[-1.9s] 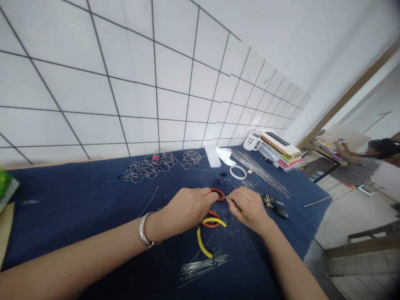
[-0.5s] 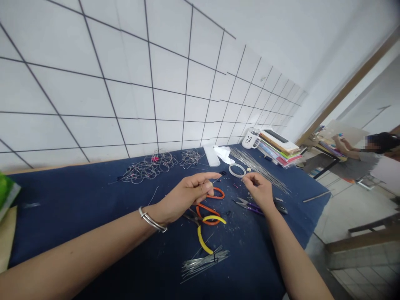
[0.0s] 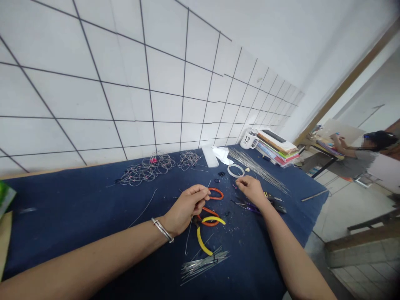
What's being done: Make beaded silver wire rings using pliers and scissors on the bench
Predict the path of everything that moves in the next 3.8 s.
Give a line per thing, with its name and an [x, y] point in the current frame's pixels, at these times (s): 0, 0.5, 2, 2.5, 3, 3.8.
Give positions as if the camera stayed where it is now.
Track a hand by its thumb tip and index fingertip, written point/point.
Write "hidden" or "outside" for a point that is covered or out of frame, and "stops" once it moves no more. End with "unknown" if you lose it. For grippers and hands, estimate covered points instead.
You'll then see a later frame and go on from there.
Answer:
left hand: [207, 189]/[208, 197] [207, 190]/[208, 198] [207, 192]/[210, 199] [210, 195]/[214, 199] [215, 201]/[218, 207] [215, 204]/[219, 210]
right hand: [239, 183]/[237, 185] [225, 179]/[224, 179] [231, 176]/[232, 178] [230, 184]/[228, 185] [224, 191]/[223, 192] [225, 193]/[223, 194]

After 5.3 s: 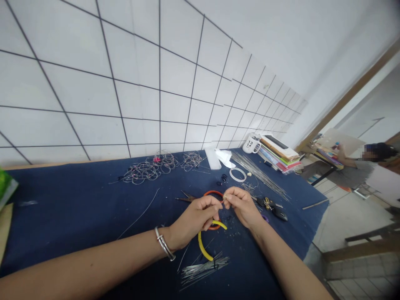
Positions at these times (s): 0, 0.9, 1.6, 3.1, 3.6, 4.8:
thin silver wire piece: [203, 222] [203, 220] [204, 220] [202, 221] [204, 220] [200, 242]
left hand: [220, 209]/[221, 214] [218, 208]/[221, 212] [218, 208]/[221, 212] [218, 208]/[220, 209] [219, 204]/[219, 213] [215, 221]/[214, 225]

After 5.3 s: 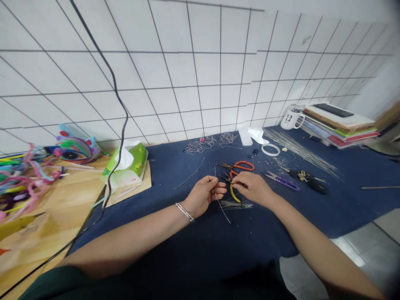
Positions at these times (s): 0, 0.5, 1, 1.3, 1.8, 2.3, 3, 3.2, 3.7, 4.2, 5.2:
thin silver wire piece: [219, 201] [211, 194] [223, 185] [225, 184] [225, 196] [225, 185] [222, 182] [220, 181] [226, 183] [226, 184] [223, 194]
left hand: [218, 179]/[218, 182] [212, 182]/[212, 184] [211, 182]/[212, 185] [209, 179]/[212, 183] [211, 185]/[215, 189] [209, 182]/[208, 186] [207, 177]/[209, 179] [207, 175]/[210, 178] [212, 181]/[214, 185] [213, 184]/[216, 187] [217, 188]/[218, 191]
right hand: [236, 186]/[233, 185] [224, 218]/[217, 213] [252, 194]/[246, 192] [253, 194]/[250, 191] [252, 201]/[252, 196] [250, 192]/[248, 189] [241, 179]/[240, 177] [235, 183]/[232, 182] [239, 185]/[238, 183] [239, 186]/[237, 186] [233, 192]/[230, 193]

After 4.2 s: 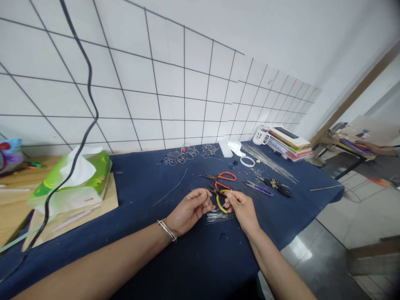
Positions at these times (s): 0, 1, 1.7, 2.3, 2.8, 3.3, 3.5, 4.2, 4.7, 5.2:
thin silver wire piece: [218, 194] [216, 204] [212, 218] [213, 218] [214, 218] [216, 213] [212, 212] [210, 213] [204, 204] [206, 198]
yellow-handled pliers: [220, 195] [220, 195] [220, 195] [220, 195] [220, 195] [220, 195] [220, 195] [217, 193] [224, 186] [223, 192]
left hand: [206, 194]/[209, 197] [211, 199]/[211, 202] [213, 207]/[213, 209] [215, 213]/[214, 216] [215, 213]/[215, 213] [213, 204]/[211, 207] [212, 204]/[210, 207] [212, 203]/[212, 205] [207, 193]/[209, 195] [205, 189]/[206, 192]
right hand: [229, 195]/[226, 195] [226, 200]/[222, 203] [221, 211]/[219, 217] [220, 215]/[217, 220] [220, 213]/[217, 218] [224, 207]/[221, 211] [229, 201]/[225, 204] [218, 200]/[219, 189] [224, 187]/[222, 184] [222, 194]/[218, 191]

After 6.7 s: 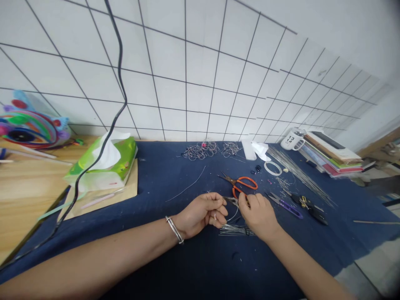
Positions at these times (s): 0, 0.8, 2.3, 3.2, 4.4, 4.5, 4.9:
thin silver wire piece: [233, 213] [230, 206] [229, 218] stops
yellow-handled pliers: [244, 203] [240, 195] stops
left hand: [224, 201]/[225, 205] [222, 199]/[224, 200] [226, 209]/[227, 211] stops
right hand: [246, 204]/[239, 197] [240, 196]/[235, 189] [237, 211]/[228, 207] [237, 212]/[231, 205] stops

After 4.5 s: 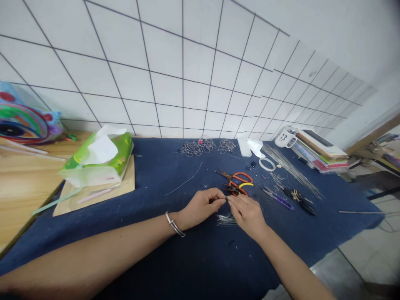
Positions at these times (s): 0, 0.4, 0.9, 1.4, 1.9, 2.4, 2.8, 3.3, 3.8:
yellow-handled pliers: [238, 188] [238, 188] [238, 188] [239, 189] [237, 190] [241, 194] [242, 196] [241, 199] [239, 201]
right hand: [233, 205]/[227, 198] [233, 205]/[228, 197] [233, 205]/[227, 198] [243, 196]/[238, 191] [234, 194]/[233, 186] [237, 195]/[237, 189] [237, 197]/[237, 197] stops

